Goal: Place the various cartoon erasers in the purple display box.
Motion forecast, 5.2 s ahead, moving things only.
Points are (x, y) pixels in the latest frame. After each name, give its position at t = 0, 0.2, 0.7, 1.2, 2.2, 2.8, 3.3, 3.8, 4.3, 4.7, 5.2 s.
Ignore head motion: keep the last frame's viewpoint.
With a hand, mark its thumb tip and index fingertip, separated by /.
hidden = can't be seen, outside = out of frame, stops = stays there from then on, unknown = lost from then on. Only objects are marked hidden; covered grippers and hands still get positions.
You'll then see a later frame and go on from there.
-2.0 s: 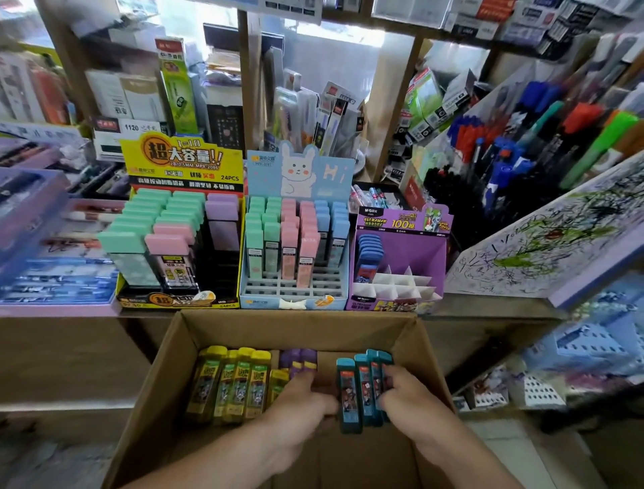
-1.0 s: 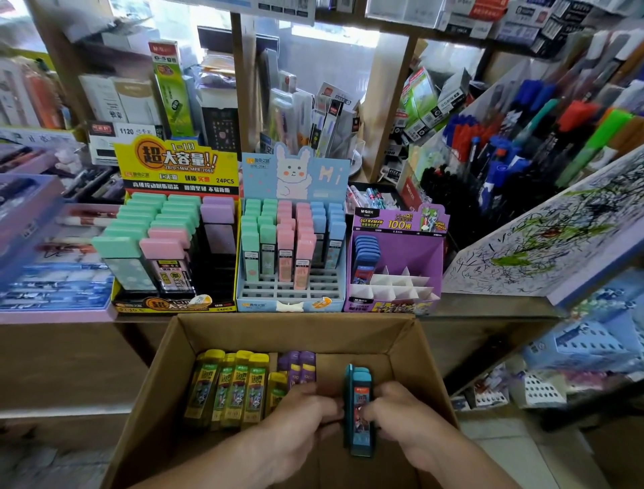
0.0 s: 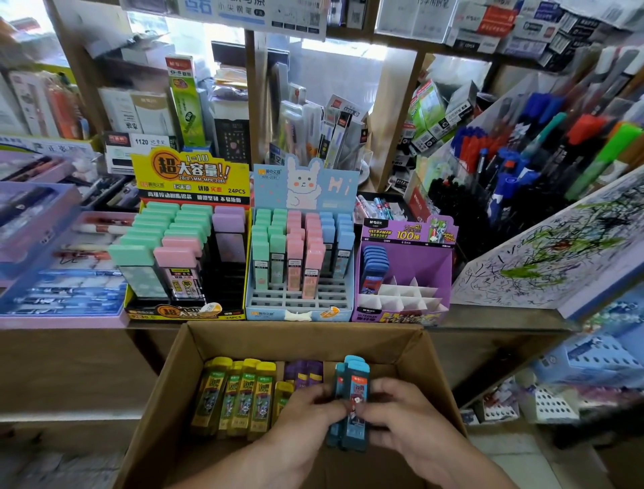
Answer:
teal cartoon eraser case: (356, 405) (354, 399) (325, 371) (296, 347) (393, 251) (383, 254) (383, 248) stops
teal cartoon eraser case: hidden hidden hidden (305, 359) (297, 349) (297, 350) (298, 345) (305, 347) (322, 348) (403, 284) (406, 259)
teal cartoon eraser case: (338, 403) (337, 397) (312, 372) (291, 360) (272, 350) (272, 348) (270, 344) (271, 350) (275, 359) stops
left hand: (354, 408)/(356, 395) (349, 401)/(354, 389) (334, 377)/(337, 360) (317, 371)/(323, 350) (303, 363)/(309, 349) (302, 361)/(306, 348) (305, 362)/(311, 352) (310, 362)/(313, 350) (308, 360)/(315, 358) (300, 367)/(309, 362) (295, 371)/(307, 360)
right hand: (351, 413)/(351, 394) (352, 403)/(345, 389) (330, 379)/(316, 368) (321, 363)/(320, 364) (407, 267)/(404, 263) (391, 271)/(392, 282) (402, 276)/(401, 280) (326, 332)/(325, 343) (321, 342)/(326, 347) (407, 294)/(402, 288) (408, 266)/(403, 267)

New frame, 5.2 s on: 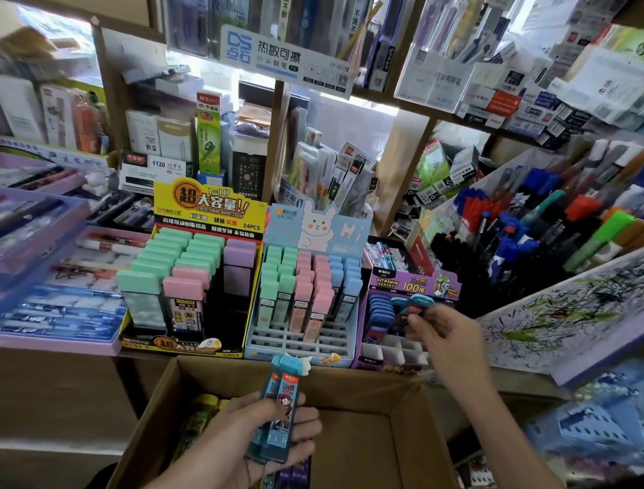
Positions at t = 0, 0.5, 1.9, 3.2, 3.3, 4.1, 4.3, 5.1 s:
teal cartoon eraser case: (283, 410) (286, 409) (392, 353) (402, 319) stops
teal cartoon eraser case: (267, 406) (269, 406) (272, 410) (276, 418) (276, 417) (347, 349) (383, 321) (399, 320)
left hand: (291, 422)/(303, 410) (299, 420)/(310, 411) (292, 395)/(309, 411) (290, 404)/(299, 400) (290, 405)/(297, 395) (355, 341)/(362, 335) (395, 305)/(397, 310) (411, 296)/(408, 300)
right hand: (412, 319)/(407, 320) (395, 320)/(403, 343) (400, 361)/(395, 356) (400, 328)/(399, 330) (406, 330)/(407, 321) (343, 460)/(344, 448) (345, 453)/(343, 436) (349, 455)/(343, 435)

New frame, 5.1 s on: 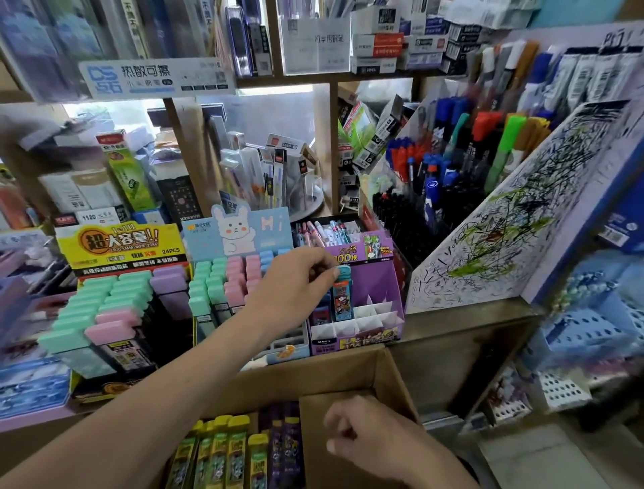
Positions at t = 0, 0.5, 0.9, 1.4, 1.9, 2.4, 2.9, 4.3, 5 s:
purple cartoon eraser case: hidden hidden hidden (287, 445) (287, 449) (277, 461) (280, 465) (287, 487) (283, 474)
purple cartoon eraser case: hidden hidden hidden (272, 451) (255, 454) (265, 459) (261, 472) (267, 480) outside
left hand: (336, 269)/(336, 273) (337, 281)/(337, 285) (340, 278)/(333, 284) (264, 385)/(262, 377) (265, 488)/(267, 438) (245, 476)/(247, 435) (247, 479)/(252, 440) outside outside/(275, 479)
right hand: (322, 438)/(318, 420) (322, 438)/(316, 419) (320, 438)/(316, 419) (310, 437)/(306, 416) (288, 460)/(275, 448) (268, 464)/(256, 411) (267, 461)/(267, 430) outside/(287, 446) outside/(273, 442)

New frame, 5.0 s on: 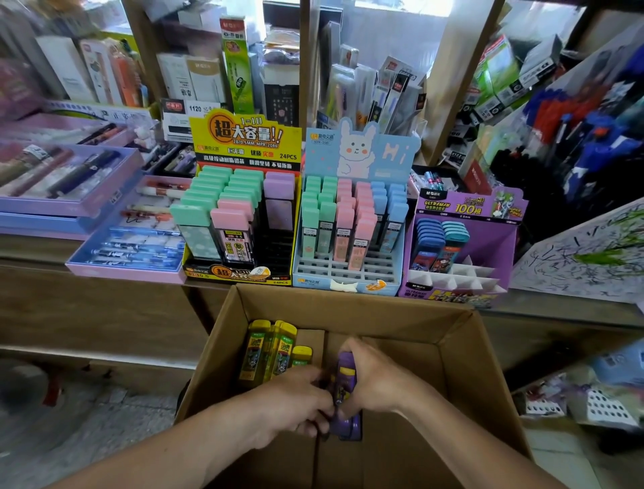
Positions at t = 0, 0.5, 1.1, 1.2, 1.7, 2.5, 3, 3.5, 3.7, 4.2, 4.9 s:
purple cartoon eraser case: (346, 388) (346, 391) (348, 387) (349, 383) (361, 371) (362, 345) (385, 329) (484, 273) (509, 247) (494, 230) (482, 245)
purple cartoon eraser case: hidden hidden hidden hidden (357, 402) (358, 382) (365, 348) (362, 307) (364, 310) (364, 317) (364, 319)
purple cartoon eraser case: (335, 398) (335, 400) (331, 403) (330, 403) (331, 409) (336, 369) (344, 341) (336, 309) (339, 313) (341, 317) (339, 319)
left hand: (333, 407)/(344, 390) (337, 409)/(348, 387) (333, 406)/(349, 397) (333, 410)/(348, 401) (329, 403)/(331, 396) (361, 374)/(365, 369) (372, 351)/(374, 337) (362, 319)/(364, 307) (364, 324)/(365, 311) (368, 331)/(367, 322) (367, 331)/(368, 321)
right hand: (338, 417)/(339, 360) (339, 425)/(343, 369) (341, 409)/(350, 371) (344, 405)/(350, 372) (356, 393)/(363, 363) (358, 366)/(346, 335) (378, 347)/(373, 323) (473, 291)/(470, 280) (497, 267)/(498, 257) (483, 245)/(484, 244) (474, 249)/(482, 266)

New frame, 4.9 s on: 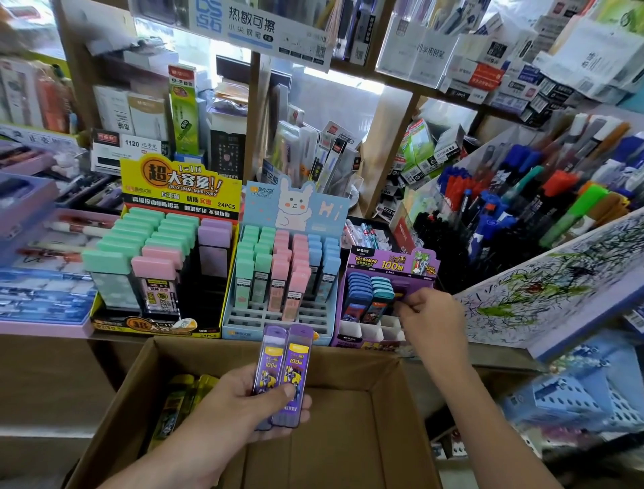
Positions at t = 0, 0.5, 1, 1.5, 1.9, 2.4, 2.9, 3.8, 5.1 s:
purple cartoon eraser case: (293, 376) (298, 373) (311, 385) (421, 327) (427, 307) (406, 300) stops
purple cartoon eraser case: (269, 376) (271, 373) (283, 383) (277, 376) (275, 379) (275, 381) (277, 382) (298, 390) (412, 293)
left hand: (296, 388)/(298, 377) (300, 385)/(301, 375) (313, 396)/(318, 382) (291, 369)/(299, 374) (288, 369)/(300, 380) (288, 371)/(299, 384) (289, 370)/(301, 382) (306, 397)/(316, 403) (244, 419)/(244, 396)
right hand: (399, 301)/(405, 318) (395, 331)/(398, 331) (318, 366)/(316, 374) (428, 327)/(428, 321) (431, 306)/(432, 298) (408, 302)/(405, 308) (404, 300)/(406, 311) (308, 371)/(310, 373) (425, 288)/(423, 279)

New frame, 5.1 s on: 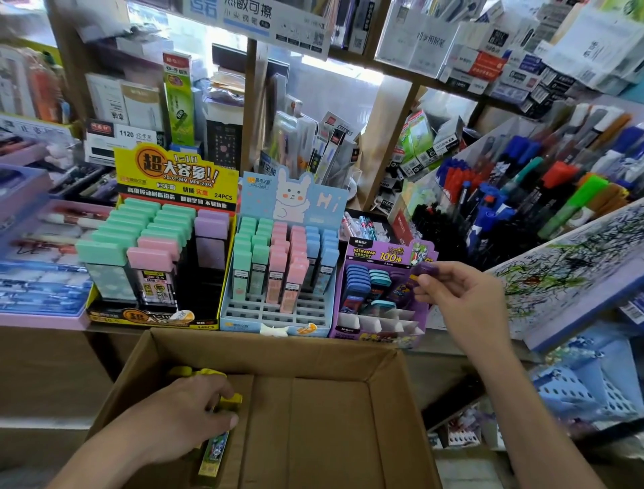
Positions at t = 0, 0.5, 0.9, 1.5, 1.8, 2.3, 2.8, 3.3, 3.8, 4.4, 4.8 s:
purple cartoon eraser case: (411, 284) (400, 293) stops
bunch of yellow cartoon eraser cases: (196, 377) (196, 377) (194, 378) (192, 421) (199, 422) (219, 433) (237, 444) (260, 452) (269, 444) (295, 426) (352, 404)
yellow cartoon eraser case: (218, 437) (218, 437) (218, 437) (218, 437) (218, 437) (234, 448) (248, 464) (300, 475) (300, 475) (300, 475) hidden
left hand: (242, 409)/(243, 387) (243, 409)/(240, 389) (238, 405)/(236, 382) (208, 420)/(197, 388) (214, 424)/(200, 393) (222, 412)/(201, 387) (218, 424)/(211, 396) (216, 444)/(228, 426) (259, 407)/(260, 411) (303, 396)/(308, 382) (332, 406)/(334, 382)
right hand: (423, 279)/(421, 270) (403, 295)/(408, 286) (423, 294)/(426, 288) (258, 417)/(256, 395) (247, 441)/(252, 419) (242, 448)/(244, 431) (235, 445)/(247, 426) (252, 429)/(256, 421) (264, 412)/(260, 406) (304, 388)/(288, 379) (333, 383)/(333, 367)

